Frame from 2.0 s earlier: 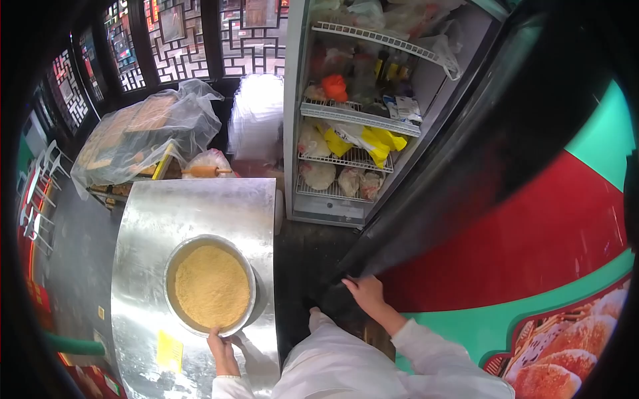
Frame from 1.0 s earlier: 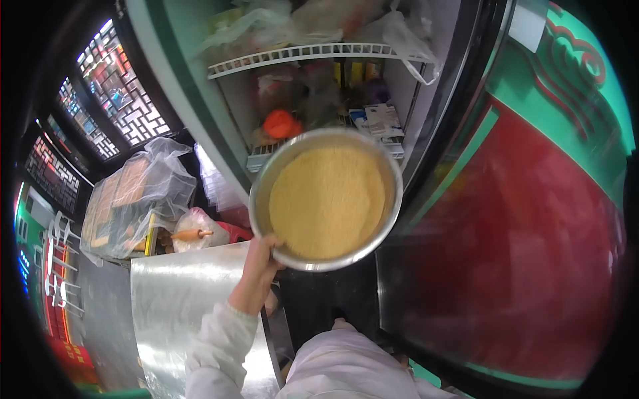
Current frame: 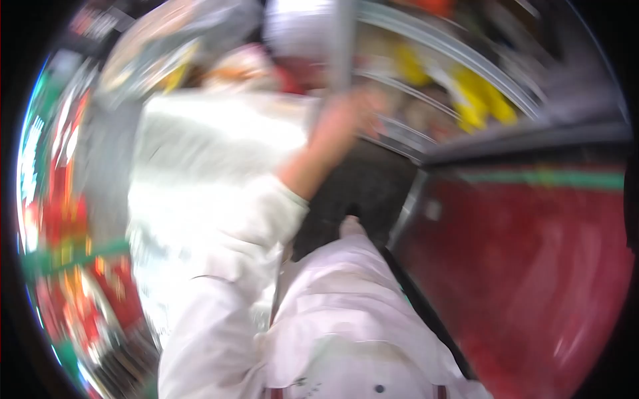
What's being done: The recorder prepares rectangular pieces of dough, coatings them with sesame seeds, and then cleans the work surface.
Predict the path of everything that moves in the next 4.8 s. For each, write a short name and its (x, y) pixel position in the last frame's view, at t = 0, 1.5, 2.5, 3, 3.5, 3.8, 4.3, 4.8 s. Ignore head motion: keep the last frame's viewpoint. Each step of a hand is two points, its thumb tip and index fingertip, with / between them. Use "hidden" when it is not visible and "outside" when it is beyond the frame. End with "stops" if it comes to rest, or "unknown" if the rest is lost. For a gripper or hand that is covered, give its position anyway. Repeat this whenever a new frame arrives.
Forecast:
metal basin of yellow liquid with black brush: hidden hidden (276, 241) (300, 234) (365, 186) (383, 156) (388, 127) (388, 121)
left hand: (375, 112)/(385, 110) (226, 288)/(218, 280) (213, 287)/(212, 274) (229, 302)/(220, 288) (239, 248)/(226, 231) (236, 251)/(229, 234) (220, 259)/(218, 245) (210, 267)/(206, 243)
right hand: (442, 312)/(443, 311) (337, 238)/(337, 238) (291, 249)/(295, 244) (321, 241)/(321, 240) (370, 209)/(370, 207) (387, 178)/(388, 177) (390, 139)/(390, 139) (387, 145)/(387, 145)

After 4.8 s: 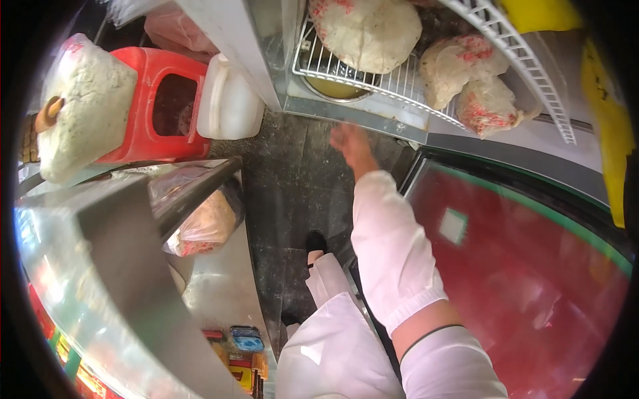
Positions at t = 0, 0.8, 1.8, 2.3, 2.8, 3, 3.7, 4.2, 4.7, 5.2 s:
yellow plastic dough scraper: outside outside outside outside outside outside outside outside outside (150, 396)
left hand: outside/(152, 394) outside outside outside outside outside outside outside outside outside/(168, 397)
right hand: (343, 124)/(342, 122) (376, 332)/(379, 323) (233, 354)/(225, 340) outside/(230, 395) outside outside outside outside outside (142, 379)/(133, 370)

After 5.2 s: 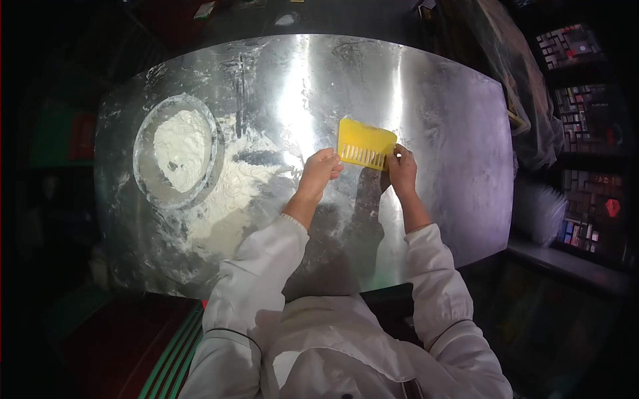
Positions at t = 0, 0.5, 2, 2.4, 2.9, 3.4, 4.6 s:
yellow plastic dough scraper: (366, 144) (370, 169) (326, 188) (336, 208) (225, 207) (345, 268) (317, 272)
left hand: (338, 154)/(336, 154) (358, 192)/(362, 196) (129, 265)/(145, 266) (157, 266)/(168, 278) (156, 258)/(167, 272) (140, 262)/(153, 272) (135, 260)/(149, 266)
right hand: (392, 154)/(397, 147) (375, 171)/(371, 164) (331, 187)/(330, 188) (343, 207)/(341, 207) (229, 204)/(234, 201) (349, 267)/(352, 263) (324, 271)/(325, 264)

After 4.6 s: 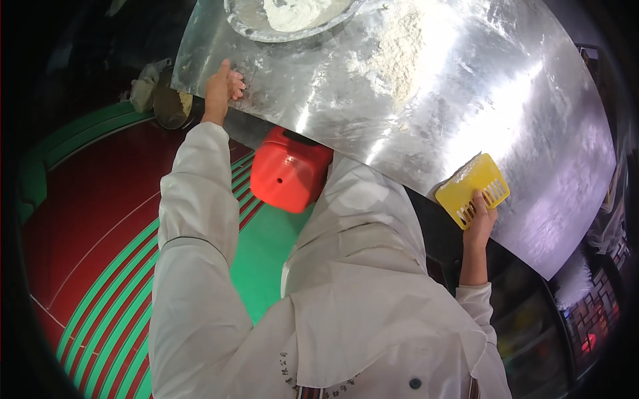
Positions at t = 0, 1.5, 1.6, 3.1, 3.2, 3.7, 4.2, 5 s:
yellow plastic dough scraper: (472, 190) (392, 167) (384, 154) (477, 166) (465, 112) (500, 169) (422, 3) (488, 20)
round metal bowl of flour: (295, 12) (295, 12) (295, 12) outside outside (301, 2) (298, 3) (284, 26)
left hand: (227, 61)/(239, 77) (219, 65)/(230, 84) (218, 64)/(229, 83) (226, 27)/(230, 46) (225, 26)/(230, 45) (226, 31)/(230, 48) (225, 32)/(231, 49) (219, 54)/(226, 60)
right hand: (479, 192)/(479, 187) (396, 155)/(398, 152) (387, 145)/(390, 143) (478, 160)/(475, 157) (469, 114)/(463, 114) (501, 164)/(500, 160) (431, 4)/(431, 13) (490, 19)/(490, 24)

